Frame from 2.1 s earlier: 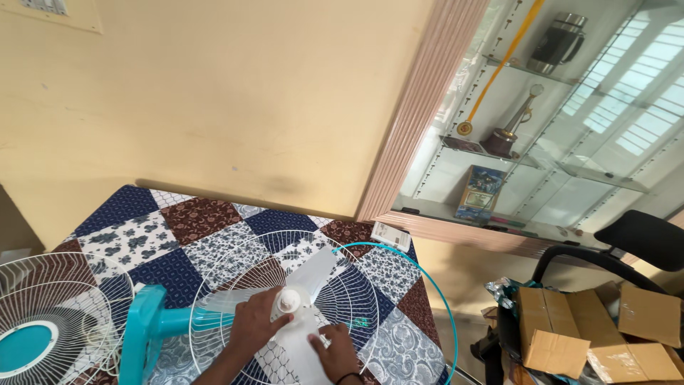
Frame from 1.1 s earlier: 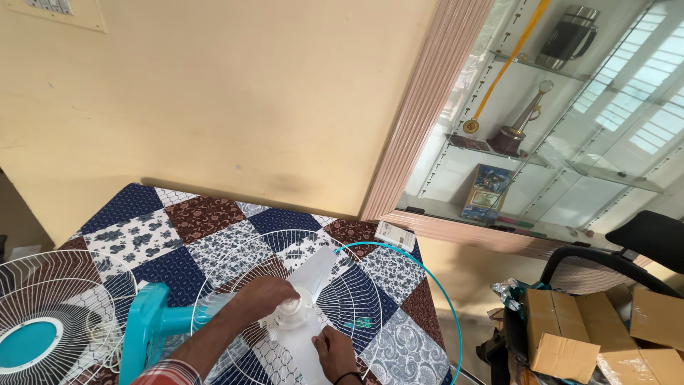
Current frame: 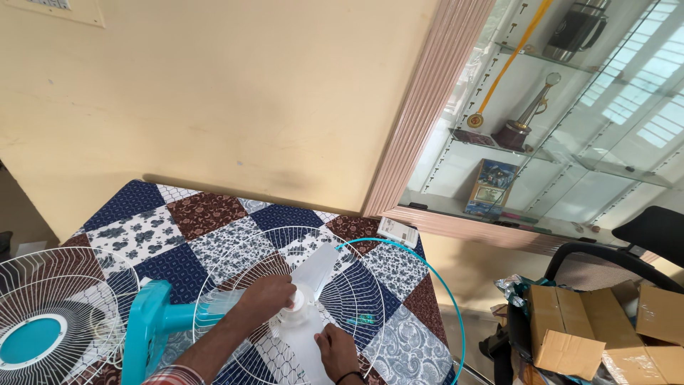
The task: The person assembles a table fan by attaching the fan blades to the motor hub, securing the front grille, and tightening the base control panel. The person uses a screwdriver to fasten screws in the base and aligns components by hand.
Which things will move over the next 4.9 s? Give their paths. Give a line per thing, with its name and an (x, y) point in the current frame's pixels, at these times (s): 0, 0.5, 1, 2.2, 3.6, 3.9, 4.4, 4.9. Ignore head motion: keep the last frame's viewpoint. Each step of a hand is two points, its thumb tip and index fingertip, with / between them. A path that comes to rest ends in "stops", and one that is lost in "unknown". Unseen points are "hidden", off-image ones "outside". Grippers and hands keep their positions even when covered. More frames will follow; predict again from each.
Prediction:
left hand: (291, 305)/(285, 299) (296, 305)/(284, 298) (286, 302)/(300, 286) (291, 307)/(288, 292) (290, 296)/(279, 270) (286, 295)/(304, 294) (298, 301)/(282, 301) (283, 294)/(303, 286)

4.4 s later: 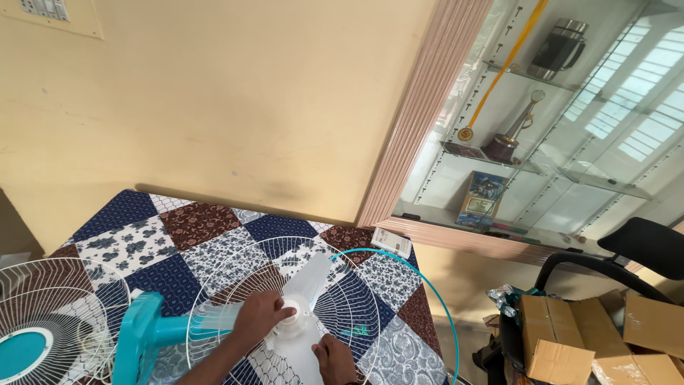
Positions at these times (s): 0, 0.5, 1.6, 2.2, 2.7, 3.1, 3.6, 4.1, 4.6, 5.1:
left hand: (293, 313)/(277, 314) (279, 306)/(298, 298) (297, 308)/(276, 311) (282, 311)/(285, 307) (294, 318)/(282, 310) (293, 317)/(272, 307) (282, 317)/(286, 314) (300, 313)/(283, 307) (293, 306)/(273, 315) (281, 319)/(294, 311)

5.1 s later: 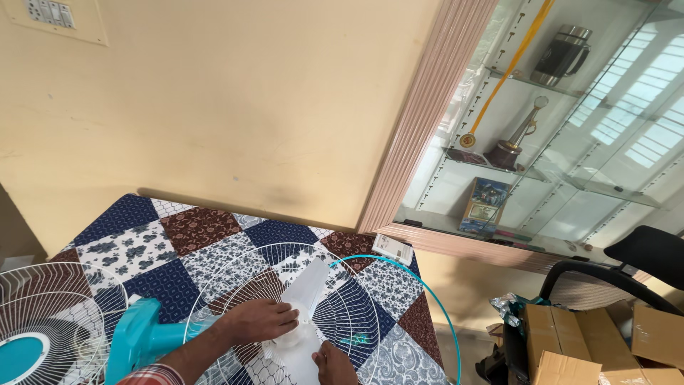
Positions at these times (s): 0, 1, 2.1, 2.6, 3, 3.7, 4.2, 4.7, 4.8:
left hand: (280, 328)/(293, 320) (299, 324)/(276, 318) (296, 321)/(282, 313) (293, 313)/(274, 311) (274, 327)/(301, 321) (294, 324)/(283, 312) (297, 310)/(283, 321) (288, 334)/(294, 310) (287, 331)/(289, 311)

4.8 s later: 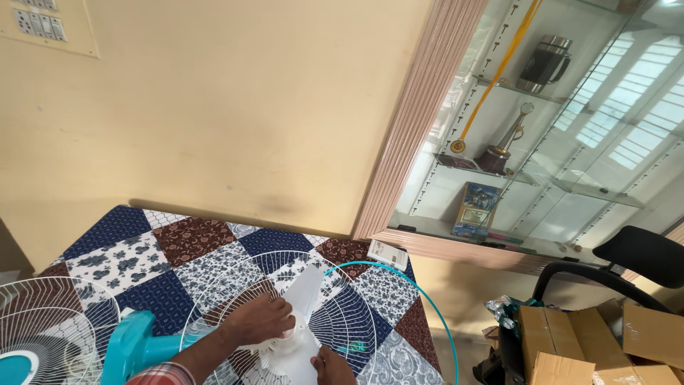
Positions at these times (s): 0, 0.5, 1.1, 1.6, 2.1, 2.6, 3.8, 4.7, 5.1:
left hand: (284, 338)/(286, 318) (292, 332)/(282, 317) (294, 316)/(278, 328) (282, 339)/(293, 314) (285, 338)/(280, 320) (291, 332)/(277, 321) (282, 345)/(303, 326) (300, 323)/(281, 324) (297, 319)/(280, 331)

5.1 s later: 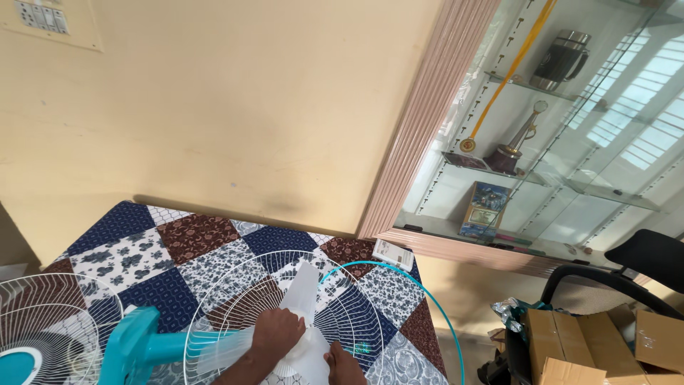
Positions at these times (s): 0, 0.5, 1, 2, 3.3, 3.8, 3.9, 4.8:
left hand: (304, 320)/(287, 332) (295, 348)/(291, 323) (305, 331)/(290, 323) (297, 335)/(293, 316) (306, 316)/(289, 327) (310, 318)/(288, 324) (308, 325)/(291, 310) (309, 320)/(289, 322)
right hand: (326, 352)/(331, 353) (326, 355)/(332, 355) (328, 353)/(333, 352) (332, 347)/(338, 345) (334, 341)/(332, 329) stops

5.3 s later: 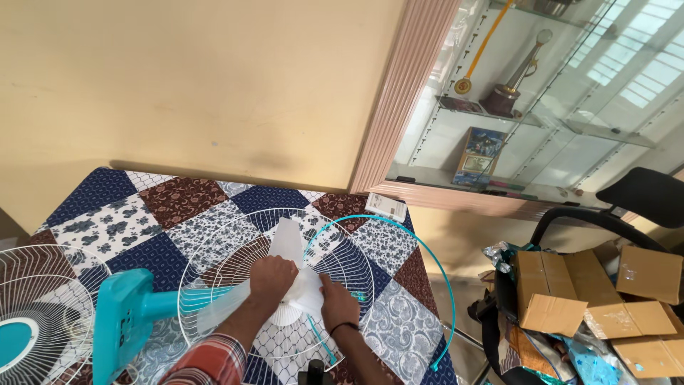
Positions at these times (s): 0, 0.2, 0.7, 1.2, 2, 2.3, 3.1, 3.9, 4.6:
left hand: (288, 266)/(282, 275) (286, 266)/(282, 269) (285, 277)/(284, 257) (296, 282)/(281, 271) (293, 261)/(282, 275) (296, 269)/(276, 274) (297, 276)/(274, 276) (295, 277)/(271, 281) (288, 289)/(281, 271)

